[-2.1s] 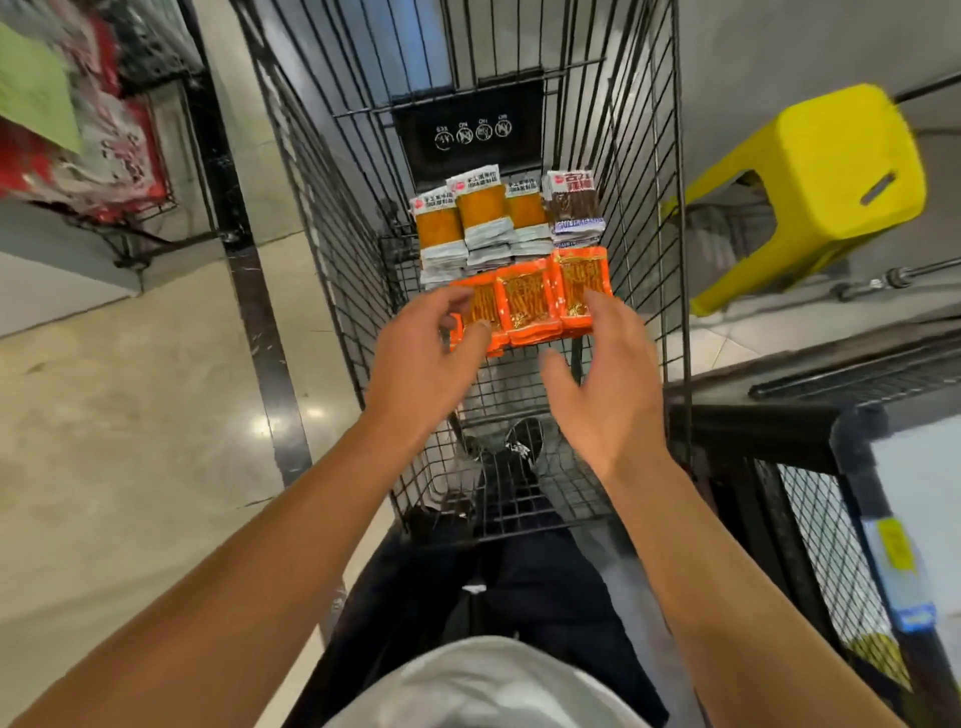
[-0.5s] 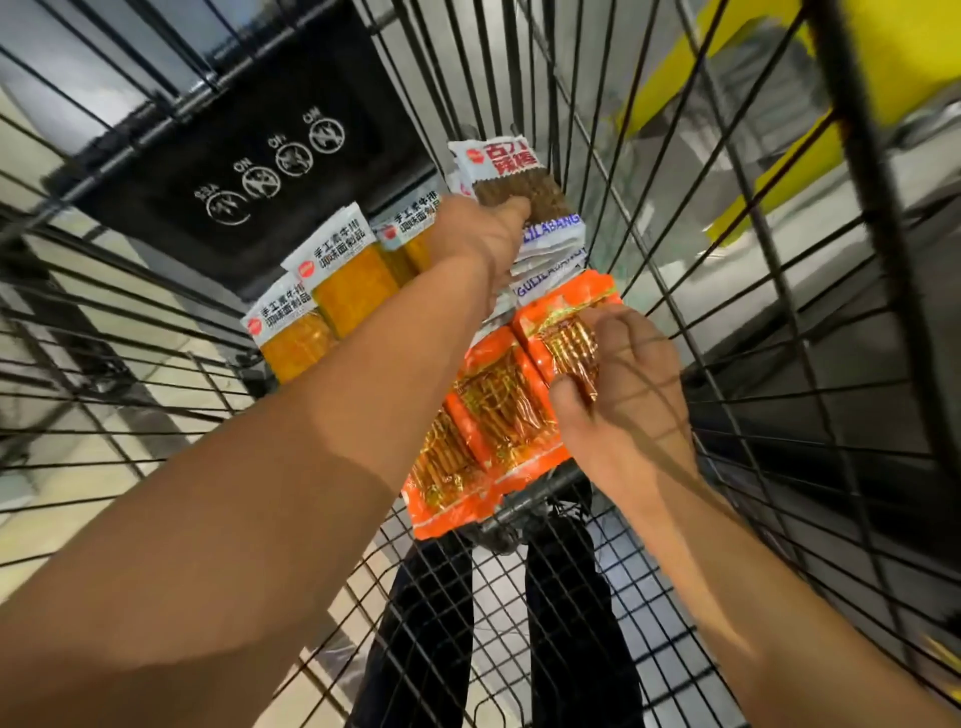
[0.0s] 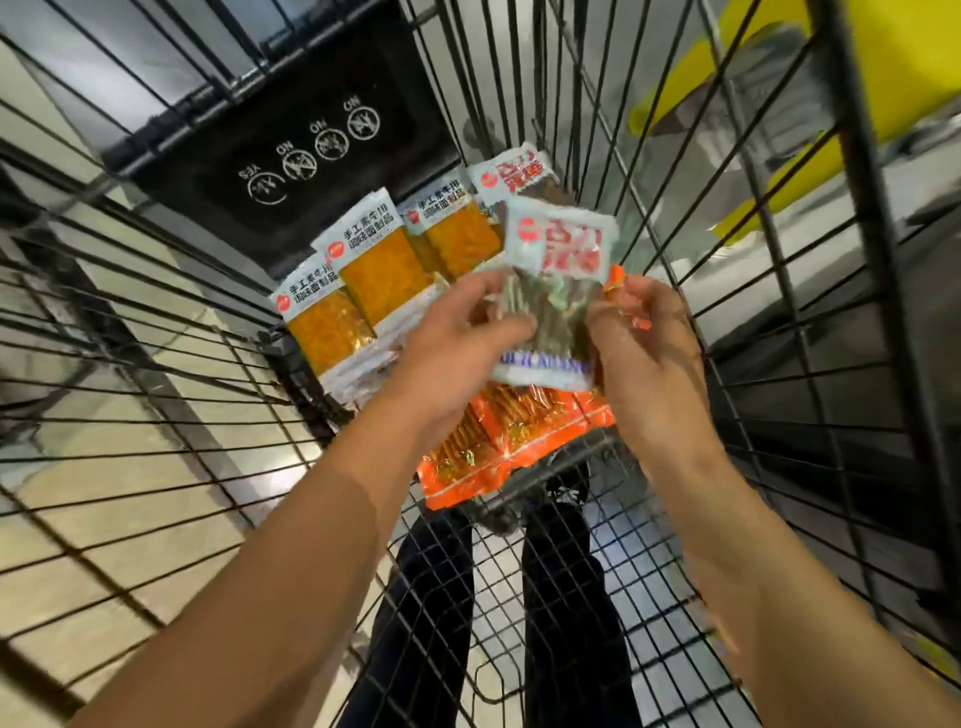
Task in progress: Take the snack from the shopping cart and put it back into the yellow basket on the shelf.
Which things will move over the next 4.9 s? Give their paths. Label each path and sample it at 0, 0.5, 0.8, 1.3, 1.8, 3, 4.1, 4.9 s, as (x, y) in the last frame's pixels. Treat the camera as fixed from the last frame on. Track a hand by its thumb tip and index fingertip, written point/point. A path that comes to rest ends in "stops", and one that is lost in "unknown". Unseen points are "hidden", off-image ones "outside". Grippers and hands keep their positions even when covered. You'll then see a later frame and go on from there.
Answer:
white packets of brown spicy sticks: (550, 297) (606, 365) (607, 366) (610, 376) (606, 386) (680, 463) hidden hidden
white packets of brown spicy sticks: (518, 182) (532, 206) (549, 198) (559, 201) (555, 192) (511, 297) hidden hidden
left hand: (536, 326)/(541, 285) (517, 203)/(514, 214) (541, 198)/(538, 201) (544, 207)/(550, 200) (553, 205)/(563, 205) (477, 305)/(474, 255) unknown
right hand: (593, 305)/(607, 282) (604, 339)/(634, 315) (606, 357)/(636, 328) (606, 362)/(638, 332) (610, 370)/(639, 341) (686, 443)/(697, 411) unknown

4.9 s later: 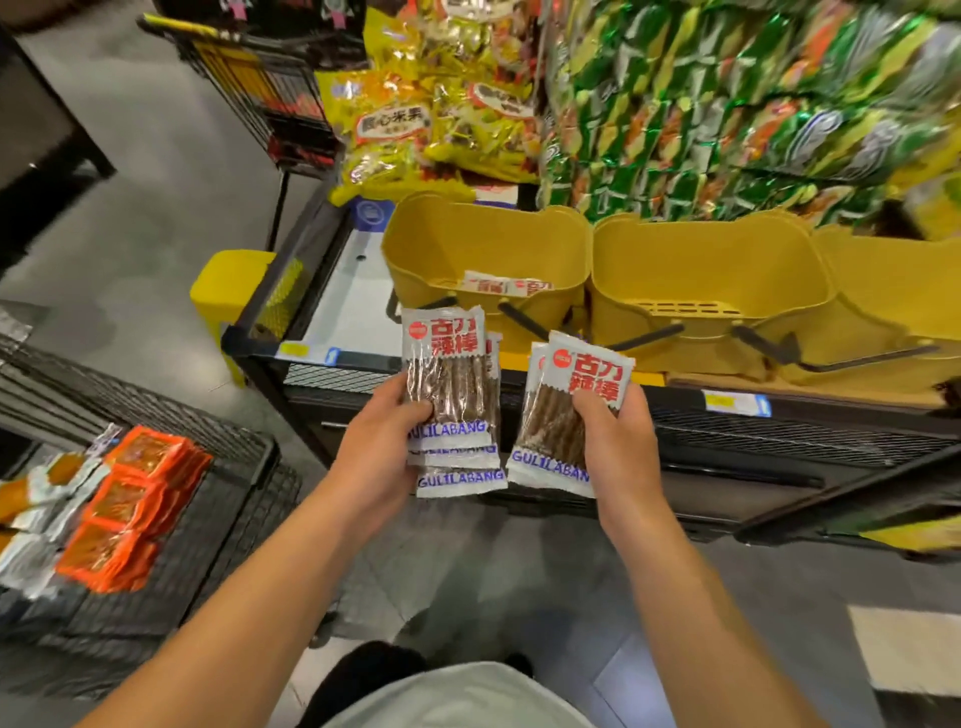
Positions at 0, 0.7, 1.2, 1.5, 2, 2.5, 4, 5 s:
white packets of brown spicy sticks: (569, 414) (568, 211) (589, 191) (587, 189) (576, 192) (546, 194) (525, 191) (522, 208)
white packets of brown spicy sticks: (452, 398) (490, 211) (490, 201) (511, 244) (503, 259) (448, 270) (444, 283) (443, 275)
left hand: (428, 412)/(447, 371) (474, 244)/(491, 201) (492, 202)/(494, 197) (520, 246)/(513, 241) (502, 266)/(505, 246) (442, 271)/(433, 254) (471, 250)/(445, 274) (472, 239)/(479, 235)
right hand: (580, 390)/(580, 376) (580, 195)/(589, 179) (600, 178)/(608, 174) (592, 182)/(602, 172) (581, 191)/(595, 179) (544, 188)/(560, 179) (527, 188)/(536, 182) (524, 202)/(528, 192)

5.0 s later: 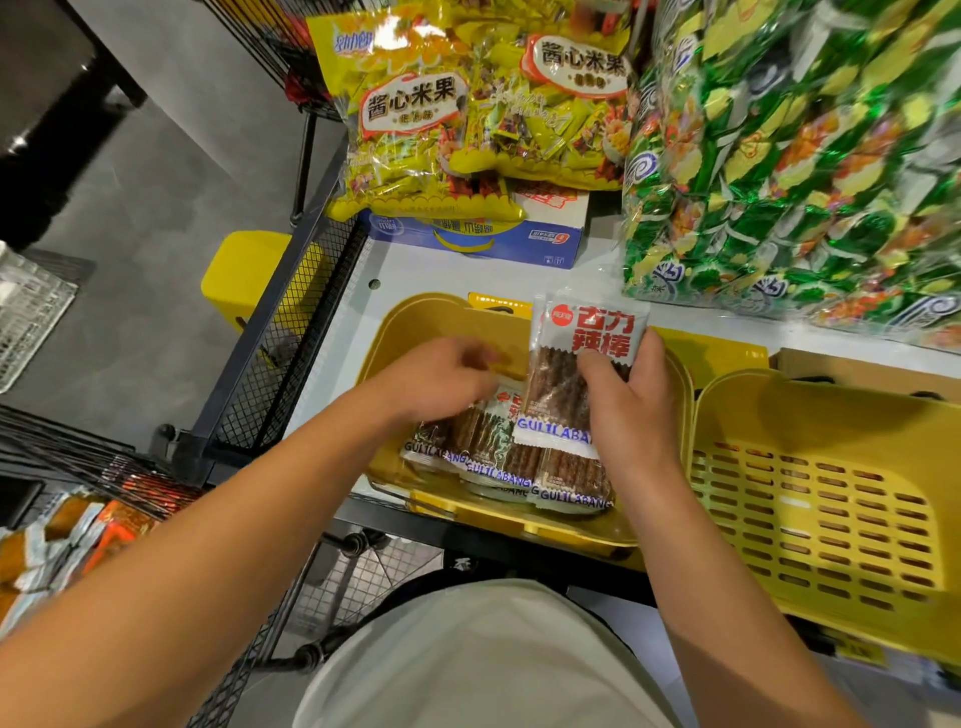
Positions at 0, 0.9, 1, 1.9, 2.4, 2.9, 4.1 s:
white packets of brown spicy sticks: (578, 375) (580, 429) (582, 436) (584, 451) (582, 460) (582, 460) hidden
left hand: (495, 384)/(510, 363) (581, 401)/(579, 396) (583, 406)/(581, 405) (571, 443)/(558, 422) (507, 418)/(490, 383) outside/(231, 690) outside
right hand: (584, 350)/(594, 323) (663, 413)/(694, 360) (653, 426)/(691, 364) (633, 426)/(692, 360) (564, 450)/(580, 374) outside/(300, 632) outside

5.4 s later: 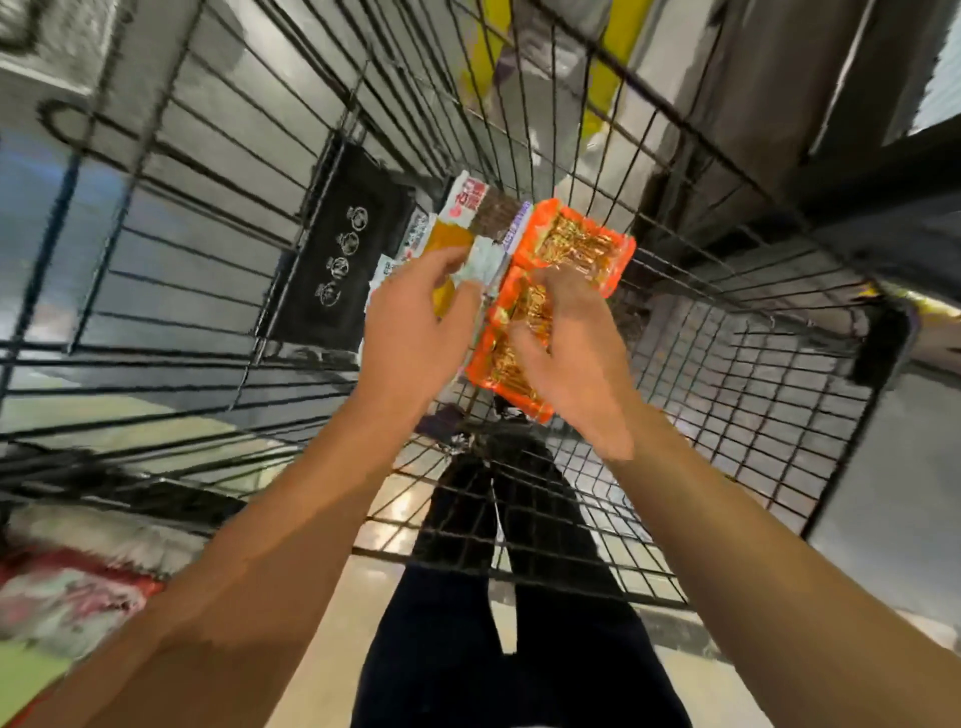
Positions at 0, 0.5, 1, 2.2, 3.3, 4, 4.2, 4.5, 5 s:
white packets of brown spicy sticks: (485, 210) (485, 210) (468, 203) (458, 197) (563, 250) (559, 249) stops
left hand: (469, 278)/(466, 249) (439, 253)/(433, 233) (459, 264)/(457, 234) (456, 257)/(448, 246) (493, 236)/(498, 211) (489, 241)/(494, 215) (482, 247)/(488, 221) (478, 251)/(488, 224) (475, 240)/(479, 209)
right hand: (516, 321)/(529, 274) (510, 247)/(521, 220) (493, 225)/(498, 190) (485, 211)/(488, 185) (560, 274)/(569, 247) (554, 267)/(562, 246) stops

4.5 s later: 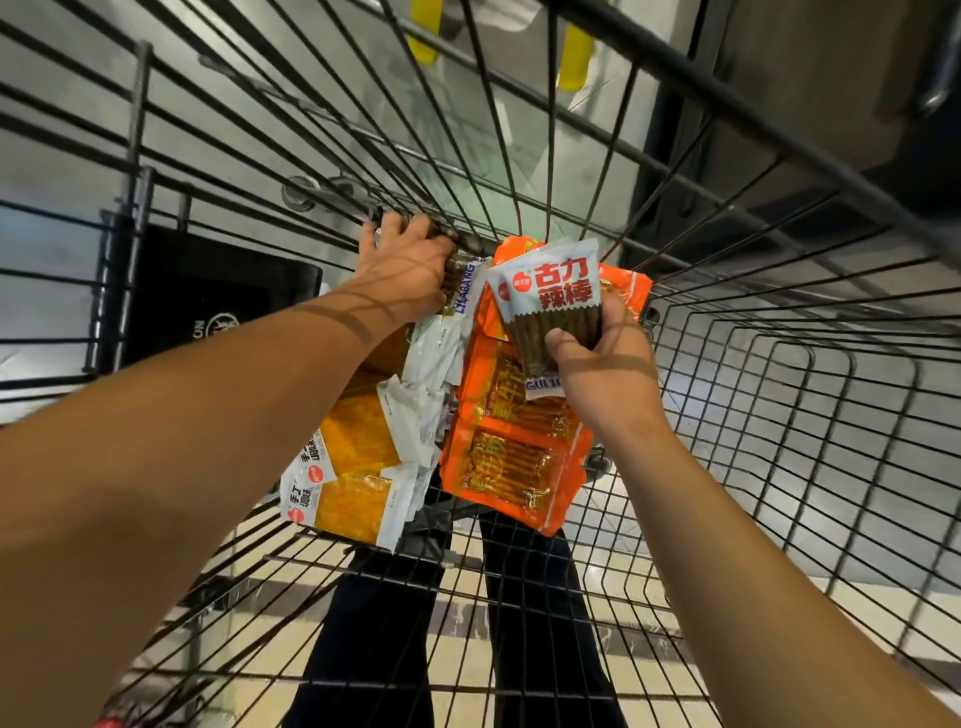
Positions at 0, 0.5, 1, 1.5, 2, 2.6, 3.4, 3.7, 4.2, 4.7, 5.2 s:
white packets of brown spicy sticks: (550, 315) (551, 314) (592, 347) outside hidden hidden hidden hidden hidden hidden hidden
white packets of brown spicy sticks: (451, 273) (443, 260) (435, 235) outside hidden hidden hidden hidden hidden hidden hidden
left hand: (441, 290)/(451, 249) (433, 281)/(434, 235) (432, 279)/(408, 210) outside unknown
right hand: (549, 326)/(559, 294) (553, 322)/(568, 293) (576, 353)/(582, 319) outside unknown

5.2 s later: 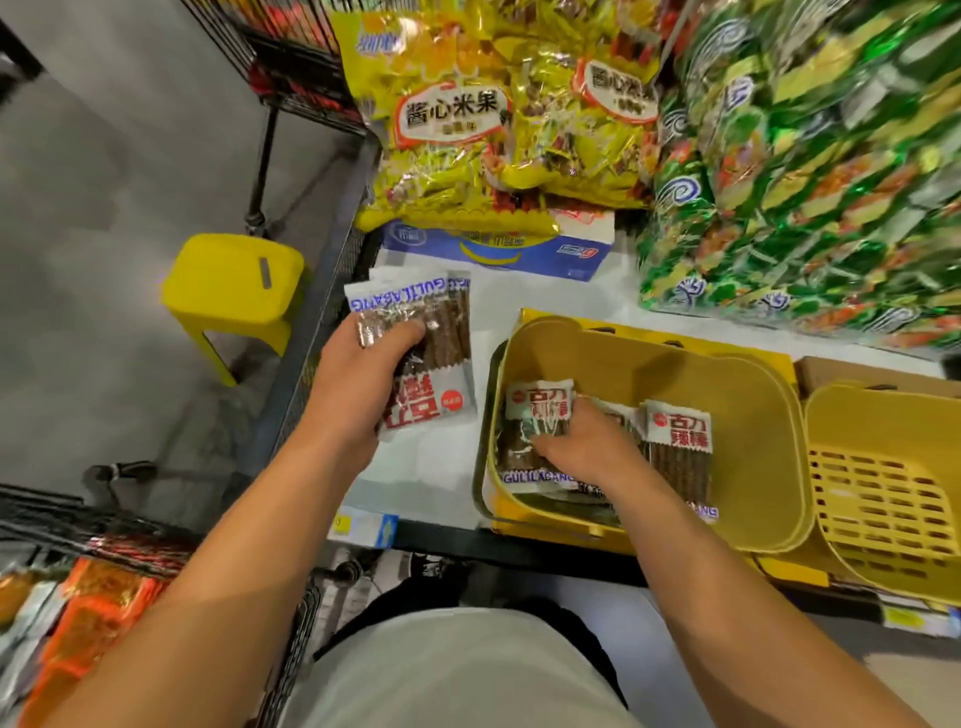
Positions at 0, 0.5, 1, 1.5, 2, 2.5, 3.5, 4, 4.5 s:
white packets of brown spicy sticks: (538, 435) (546, 470) (546, 470) hidden hidden hidden hidden hidden hidden
white packets of brown spicy sticks: (417, 350) (546, 364) (674, 426) (712, 358) (688, 416) (616, 422) (518, 391) (527, 400) (585, 422)
left hand: (415, 326)/(425, 309) (566, 351)/(552, 300) (728, 444)/(692, 331) (745, 373)/(689, 332) (695, 395)/(681, 349) (633, 381)/(629, 355) (523, 346)/(544, 317) (531, 364)/(556, 342) (579, 395)/(598, 355)
right hand: (525, 441)/(538, 427) (647, 339)/(630, 337) (699, 398)/(698, 374) (731, 373)/(703, 364) (717, 401)/(706, 383) (692, 415)/(688, 393) (634, 445)/(644, 421) (612, 478)/(619, 432) (652, 450)/(633, 418)

